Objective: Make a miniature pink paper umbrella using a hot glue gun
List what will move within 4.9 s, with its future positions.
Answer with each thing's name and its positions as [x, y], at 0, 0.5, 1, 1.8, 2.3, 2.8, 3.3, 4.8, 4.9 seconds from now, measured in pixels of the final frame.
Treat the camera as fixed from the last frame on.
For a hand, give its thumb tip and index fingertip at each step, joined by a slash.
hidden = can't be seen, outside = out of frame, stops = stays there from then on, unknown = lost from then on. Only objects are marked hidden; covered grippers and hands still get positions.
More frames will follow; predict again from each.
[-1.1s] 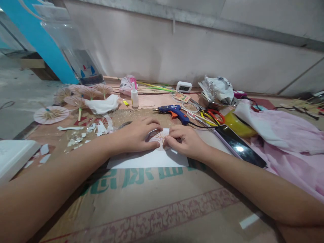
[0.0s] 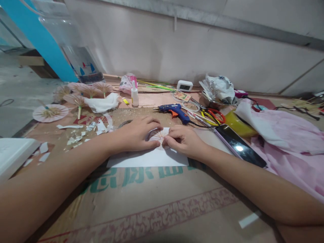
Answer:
blue hot glue gun: [175, 109] [175, 109] [175, 109] [175, 109] [174, 109] [193, 98] [205, 99] [185, 127] [185, 127]
left hand: [160, 143]/[162, 131] [160, 142]/[162, 131] [161, 143]/[161, 132] [159, 133]/[155, 132] [156, 129]/[154, 130] [161, 139]/[161, 134] [157, 129]/[153, 127] [158, 133]/[160, 128] [158, 133]/[160, 128]
right hand: [164, 138]/[165, 148] [163, 138]/[163, 148] [170, 126]/[174, 125] [182, 112]/[183, 117] [184, 117]/[179, 114] [185, 111]/[189, 108] [196, 109]/[192, 112] [180, 141]/[180, 135] [179, 141]/[180, 136]

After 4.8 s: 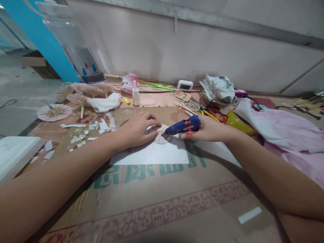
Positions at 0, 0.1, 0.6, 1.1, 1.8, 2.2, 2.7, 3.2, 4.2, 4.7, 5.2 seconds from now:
blue hot glue gun: [185, 126] [185, 126] [185, 129] [185, 129] [186, 127] [186, 128] [187, 128] [187, 129] [188, 130] stops
right hand: [180, 139]/[180, 133] [180, 140]/[181, 135] [180, 140]/[185, 134] [180, 140]/[184, 135] [180, 140]/[185, 136] [181, 141]/[185, 137] [181, 141]/[184, 138] [181, 143]/[186, 140] [184, 146]/[185, 141] [184, 147]/[185, 141] [184, 147]/[187, 143]

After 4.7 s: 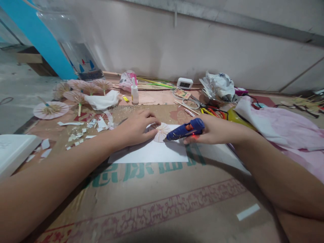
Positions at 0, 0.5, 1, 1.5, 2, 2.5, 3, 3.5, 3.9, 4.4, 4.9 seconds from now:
blue hot glue gun: [188, 128] [189, 129] [189, 131] [200, 99] [183, 111] stops
thin bamboo rib: hidden hidden hidden hidden hidden hidden hidden hidden [164, 121] [168, 127] [163, 129]
left hand: [158, 130]/[160, 125] [157, 130]/[160, 125] [158, 130]/[160, 125] [158, 130]/[158, 122] [137, 114]/[136, 116] [136, 114]/[132, 118] [138, 119]/[138, 122] [141, 118]/[138, 123] [160, 120]/[157, 124] [167, 128]/[165, 131] [159, 124]/[158, 124]
right hand: [183, 145]/[184, 139] [184, 145]/[186, 141] [184, 145]/[189, 141] [188, 103]/[192, 107] [179, 111]/[180, 106] [183, 113]/[185, 90] [174, 121]/[168, 105] [171, 123]/[166, 113] [170, 125]/[165, 122] [168, 132]/[168, 127] [170, 127]/[170, 126]

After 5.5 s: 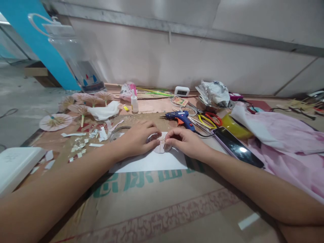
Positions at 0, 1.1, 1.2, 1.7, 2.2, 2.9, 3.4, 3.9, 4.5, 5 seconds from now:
left hand: [160, 141]/[160, 139] [159, 145]/[162, 140] [159, 146]/[162, 142] [161, 152]/[157, 150] [159, 149]/[165, 139] [160, 149]/[165, 137] stops
right hand: [165, 141]/[165, 143] [164, 139]/[166, 141] [164, 140]/[165, 142] [166, 138]/[166, 140] [163, 139]/[164, 143] [163, 141]/[163, 145] [162, 141]/[161, 144] [165, 140]/[164, 148] stops

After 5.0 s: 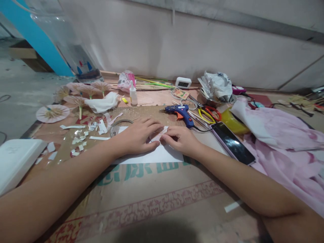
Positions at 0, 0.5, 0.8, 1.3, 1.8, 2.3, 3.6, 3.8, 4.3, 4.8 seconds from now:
blue hot glue gun: [180, 111] [180, 111] [180, 111] [180, 111] [180, 111] [179, 111] [192, 109] [191, 117] [183, 126] [182, 127]
left hand: [159, 142]/[163, 129] [158, 142]/[164, 125] [159, 143]/[163, 126] [143, 114]/[144, 112] [135, 117]/[133, 120] [141, 117]/[139, 117] [158, 139]/[157, 128] [158, 135]/[152, 129] [157, 137]/[158, 128] [158, 137]/[160, 128]
right hand: [162, 136]/[162, 144] [162, 136]/[161, 143] [165, 133]/[163, 138] [170, 126]/[172, 129] [171, 124]/[169, 127] [184, 116]/[183, 110] [187, 114]/[184, 120] [184, 125]/[186, 127] [177, 137]/[176, 130] [176, 137]/[179, 133]

